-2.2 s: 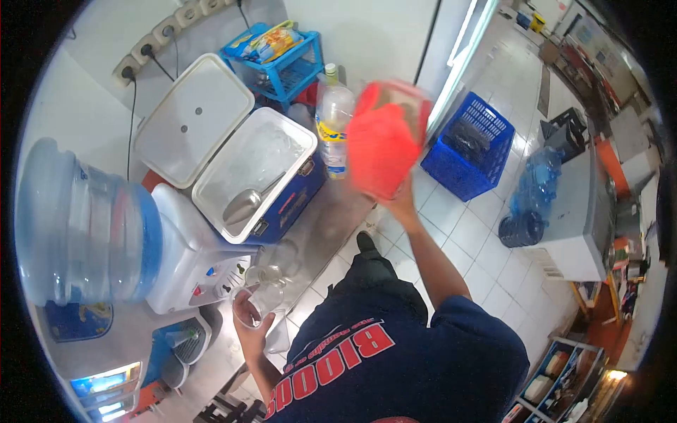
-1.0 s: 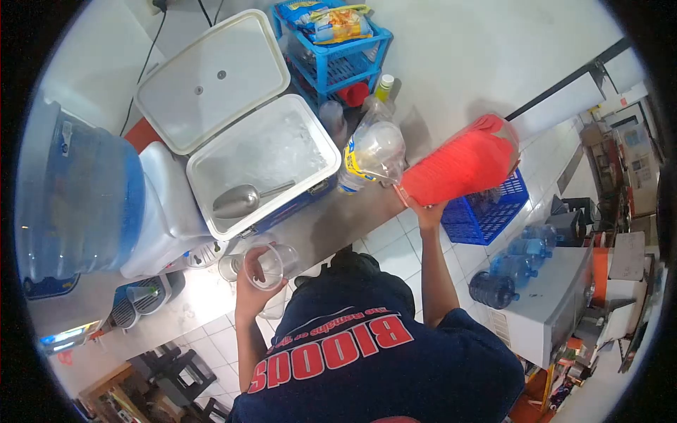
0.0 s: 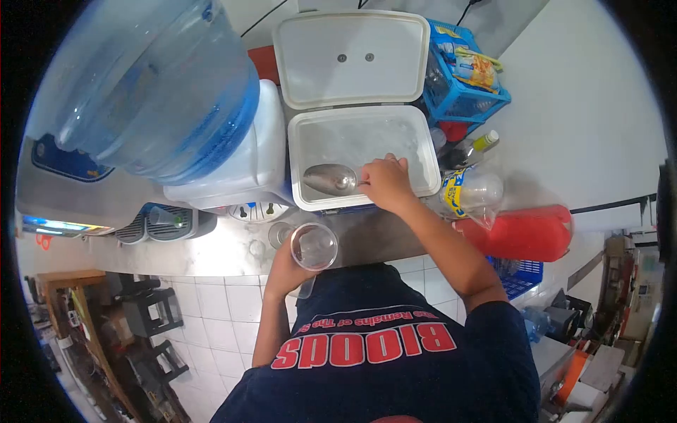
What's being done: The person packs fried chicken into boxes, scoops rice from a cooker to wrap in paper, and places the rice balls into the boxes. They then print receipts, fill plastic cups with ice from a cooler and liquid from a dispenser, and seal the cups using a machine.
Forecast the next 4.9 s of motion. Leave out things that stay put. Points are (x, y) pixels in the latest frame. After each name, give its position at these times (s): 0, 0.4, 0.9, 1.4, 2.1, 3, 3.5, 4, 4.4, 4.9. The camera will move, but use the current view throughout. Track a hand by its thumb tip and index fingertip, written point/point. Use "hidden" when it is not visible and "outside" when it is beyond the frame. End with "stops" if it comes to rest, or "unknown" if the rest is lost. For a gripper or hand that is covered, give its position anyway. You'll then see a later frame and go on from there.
metal ice scoop: (332, 180) (333, 180) (367, 147) (368, 152) (384, 134) (319, 129) (334, 110) (308, 138) (320, 116) (323, 142)
clear plastic cup: (314, 246) (290, 235) (291, 232) (294, 230) (293, 227) stops
clear plastic cup: (303, 288) (269, 274) (261, 265) stops
left hand: (327, 267)/(311, 229) (297, 259)/(290, 214) (297, 252)/(296, 211) (299, 254)/(298, 210) (299, 249)/(296, 208) (298, 248)/(297, 207) (299, 248)/(297, 203) (298, 246)/(296, 206) stops
right hand: (364, 182)/(367, 181) (367, 184)/(371, 175) (396, 150)/(394, 143) (400, 147)/(405, 140) (407, 130)/(407, 122) (335, 97)/(336, 114) (346, 91)/(350, 110) (315, 113)/(321, 127) (346, 76)/(346, 96) (344, 102)/(344, 112)

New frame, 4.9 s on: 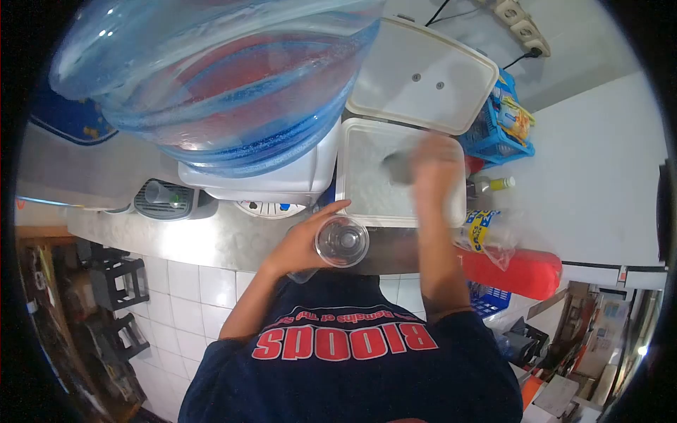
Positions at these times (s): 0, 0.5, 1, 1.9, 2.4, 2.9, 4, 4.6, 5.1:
metal ice scoop: (399, 167) (387, 165) (434, 169) (448, 171) (469, 157) (436, 162) (442, 161) (487, 143) (433, 185)
right hand: (432, 135)/(428, 144) (407, 130)/(402, 139) (450, 164)/(449, 173) (463, 144)/(462, 154) (504, 138)/(500, 161) (468, 136)/(462, 146) (470, 134)/(465, 141) (537, 143)/(526, 151) (463, 171)/(461, 181)

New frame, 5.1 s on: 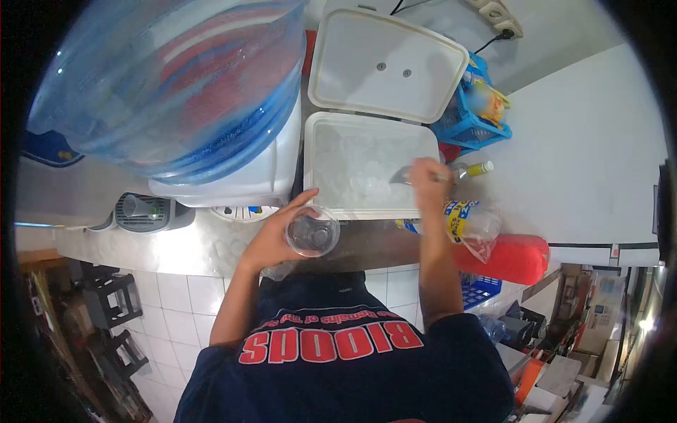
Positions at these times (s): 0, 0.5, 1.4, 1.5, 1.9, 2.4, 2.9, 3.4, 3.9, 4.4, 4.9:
metal ice scoop: (403, 176) (416, 160) (352, 166) (361, 163) (351, 176) (341, 146) (350, 166) (353, 181) (367, 168) (418, 177) (437, 126)
clear plastic cup: (312, 231) (313, 230) (312, 239) (304, 241) (317, 258) (320, 248) (318, 245) (318, 247) (317, 242) (366, 185) (350, 178)
clear plastic cup: (277, 271) (279, 271) (281, 282) (276, 287) (274, 299) (277, 288) (277, 289) (278, 290) (280, 296) (329, 262) (327, 249)
left hand: (316, 257)/(315, 219) (316, 257)/(316, 219) (321, 268)/(319, 214) (315, 276)/(313, 222) (316, 287)/(319, 235) (321, 275)/(321, 227) (318, 273)/(317, 227) (319, 273)/(318, 227) (324, 275)/(319, 218) (377, 210)/(356, 160) (366, 199)/(339, 142)
right hand: (434, 158)/(432, 169) (443, 138)/(442, 159) (364, 137)/(367, 153) (374, 141)/(376, 155) (378, 189)/(368, 170) (361, 155)/(357, 142) (370, 171)/(370, 166) (364, 188)/(363, 188) (388, 178)/(387, 180) (446, 172)/(459, 179) (470, 142)/(460, 125)

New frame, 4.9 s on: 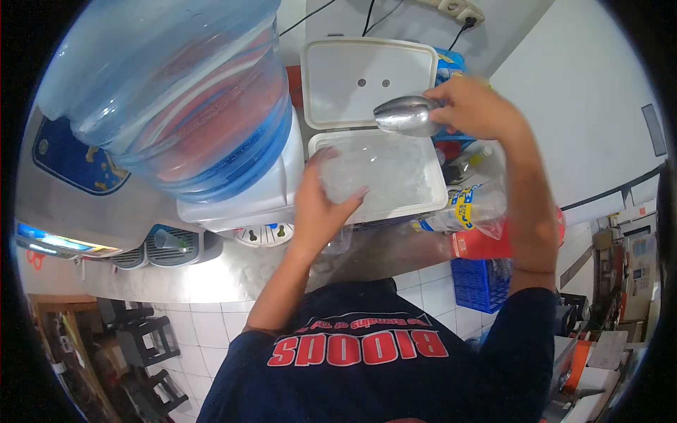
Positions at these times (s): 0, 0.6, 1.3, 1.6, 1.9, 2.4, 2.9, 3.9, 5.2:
metal ice scoop: (407, 116) (342, 179) (344, 170) (354, 174) (347, 172) (346, 175) (338, 166) (405, 159) (308, 223)
clear plastic cup: (345, 177) (283, 251) (304, 235) (304, 236) (305, 237) (312, 243) (310, 249) (372, 177) (250, 277)
clear plastic cup: (336, 241) (291, 304) (300, 294) (298, 295) (299, 294) (301, 298) (303, 304) (351, 236) (273, 313)
left hand: (363, 192)/(330, 149) (305, 273)/(275, 236) (321, 259)/(295, 217) (322, 262)/(296, 218) (322, 263)/(297, 219) (326, 266)/(305, 221) (327, 270)/(303, 227) (381, 196)/(362, 159) (272, 287)/(239, 260)
right hand: (437, 121)/(428, 111) (362, 180)/(360, 170) (357, 177)/(363, 185) (363, 178)/(373, 184) (357, 179)/(363, 174) (360, 178)/(361, 177) (350, 174)/(351, 180) (433, 159)/(430, 152) (310, 266)/(311, 253)

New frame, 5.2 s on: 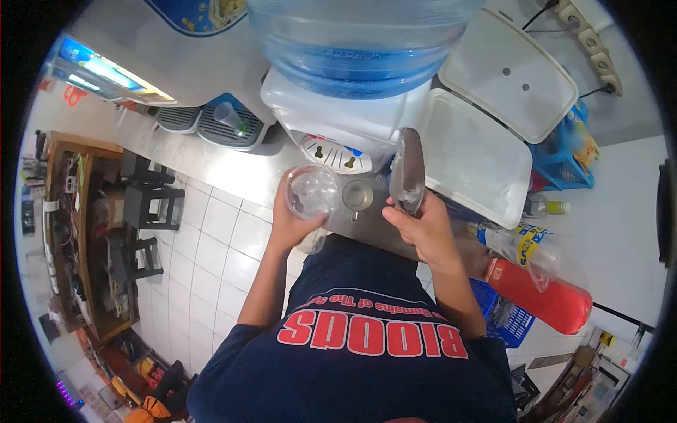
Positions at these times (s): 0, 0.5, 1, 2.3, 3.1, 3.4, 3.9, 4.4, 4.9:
metal ice scoop: (408, 171) (445, 167) (494, 161) (456, 157) (561, 154) (587, 135) (473, 146) (458, 164) (532, 145)
clear plastic cup: (312, 241) (303, 226) (295, 209) (411, 192) (504, 152) (493, 146) (400, 199) (400, 188) (447, 164)
left hand: (326, 214)/(305, 168) (321, 203)/(302, 172) (315, 214)/(281, 194) (413, 229)/(417, 159) (506, 174)/(508, 115) (498, 167)/(487, 107) (406, 234)/(392, 159) (408, 222)/(395, 148) (451, 195)/(441, 122)
right hand: (388, 215)/(392, 201) (437, 205)/(442, 198) (506, 180)/(513, 159) (466, 175)/(465, 178) (550, 163)/(559, 176) (571, 154)/(570, 154) (464, 165)/(463, 155) (461, 176)/(457, 172) (519, 165)/(521, 175)

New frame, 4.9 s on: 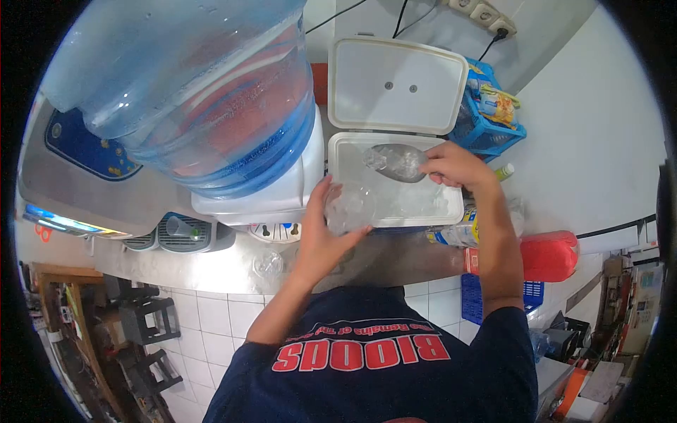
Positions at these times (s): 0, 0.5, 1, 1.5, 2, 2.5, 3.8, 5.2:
metal ice scoop: (398, 163) (440, 164) (405, 178) (388, 184) (388, 184) hidden hidden hidden
clear plastic cup: (268, 265) (268, 265) (268, 265) (268, 265) (266, 270) (265, 274) (114, 222) (112, 222)
clear plastic cup: (350, 208) (389, 181) (373, 178) (356, 226) (302, 297) (198, 375) (97, 323) (90, 319)
blue and white cooler lid: (398, 87) (398, 87) (398, 87) (393, 88) (400, 163) (389, 194) stops
left hand: (367, 232)/(330, 176) (404, 198)/(372, 146) (389, 195)/(352, 143) (376, 246)/(324, 191) (332, 309)/(265, 280) (218, 380)/(168, 368) (103, 328)/(90, 313) (95, 326)/(85, 310)
right hand: (424, 170)/(432, 177) (457, 163)/(469, 172) (411, 174)/(411, 166) (414, 65)/(416, 39) (446, 218)/(445, 200) (265, 292)/(272, 264) (102, 231)/(106, 215) (101, 226)/(104, 220)

